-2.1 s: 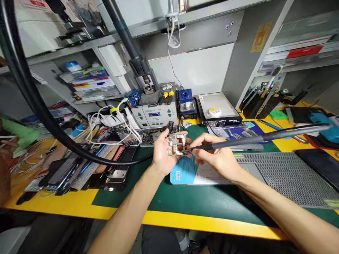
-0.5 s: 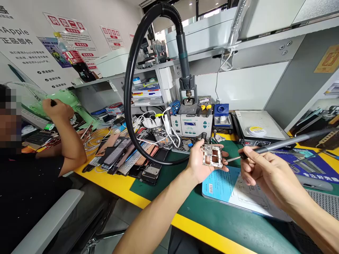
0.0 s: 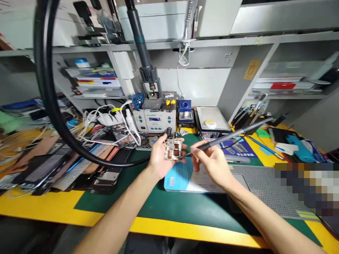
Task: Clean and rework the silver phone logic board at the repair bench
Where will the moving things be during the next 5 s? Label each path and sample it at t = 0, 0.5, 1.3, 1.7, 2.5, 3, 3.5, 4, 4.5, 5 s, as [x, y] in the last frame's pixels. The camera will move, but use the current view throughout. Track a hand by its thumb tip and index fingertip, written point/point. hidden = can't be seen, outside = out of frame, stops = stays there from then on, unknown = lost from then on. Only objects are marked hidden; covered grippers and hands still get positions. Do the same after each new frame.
gray soldering iron: [228, 137] [228, 138] [227, 139] [227, 140] [228, 142] [229, 145] [227, 143] [227, 146] [225, 151] [226, 153]
right hand: [191, 147]/[193, 152] [188, 149]/[190, 152] [190, 150]/[190, 151] [189, 151]/[189, 152] [188, 152]/[189, 151] [188, 154]/[189, 152] [190, 154]/[189, 153] [188, 155]/[187, 153] [184, 160]/[182, 155] [185, 161]/[182, 157]

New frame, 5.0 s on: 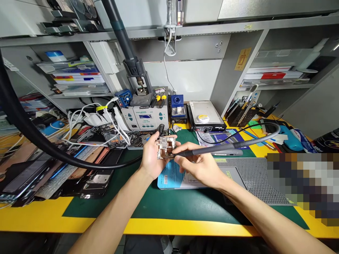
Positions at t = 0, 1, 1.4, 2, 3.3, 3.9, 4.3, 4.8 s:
gray soldering iron: [217, 148] [223, 153] [222, 153] [217, 152] [217, 154] [218, 154] stops

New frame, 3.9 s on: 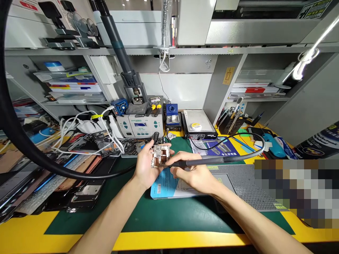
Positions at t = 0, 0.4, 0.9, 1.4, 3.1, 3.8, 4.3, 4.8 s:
gray soldering iron: [208, 162] [207, 162] [209, 160] [208, 159] [196, 155] [204, 156] [215, 148] [222, 143]
right hand: [174, 170]/[166, 167] [173, 170]/[165, 167] [173, 169]/[167, 169] [170, 165]/[169, 165] [178, 159]/[179, 170] [180, 157]/[187, 169] [186, 153]/[189, 157] [189, 149]/[191, 154]

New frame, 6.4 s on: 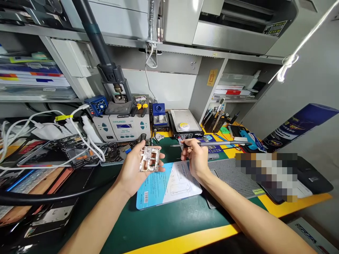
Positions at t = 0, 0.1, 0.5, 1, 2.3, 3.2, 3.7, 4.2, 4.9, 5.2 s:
gray soldering iron: [212, 144] [216, 139] [205, 148] [202, 167] [204, 186] [204, 187] [204, 185] [200, 187] [201, 184] [205, 187]
left hand: [147, 142]/[161, 147] [147, 142]/[160, 146] [145, 143]/[160, 143] stops
right hand: [187, 140]/[183, 143] [190, 137]/[185, 139] [177, 149]/[172, 151] [163, 169]/[166, 170] [158, 177]/[162, 178] [160, 176]/[162, 179] stops

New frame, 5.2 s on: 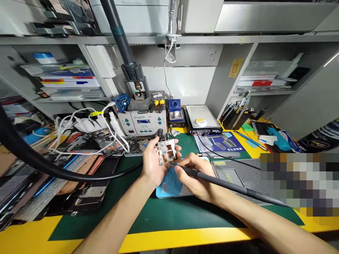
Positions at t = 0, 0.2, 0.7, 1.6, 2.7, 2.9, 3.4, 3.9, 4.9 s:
gray soldering iron: [225, 184] [225, 184] [223, 185] [229, 179] [229, 178] [228, 178] [229, 177] [229, 174] [229, 174]
right hand: [178, 169]/[181, 172] [178, 169]/[181, 172] [178, 169]/[181, 171] [187, 162]/[192, 167] stops

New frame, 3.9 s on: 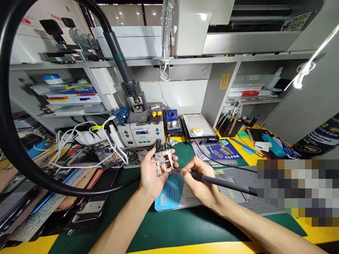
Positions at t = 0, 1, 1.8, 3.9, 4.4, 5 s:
silver phone logic board: [164, 162] [164, 162] [165, 162] hidden hidden [195, 162]
gray soldering iron: [225, 183] [226, 183] [225, 182] [224, 170] [239, 164] [261, 164]
right hand: [185, 172]/[189, 176] [184, 172]/[188, 176] [185, 173]/[189, 175] [187, 165]/[196, 168] [206, 161]/[211, 163] [222, 162]/[227, 165]

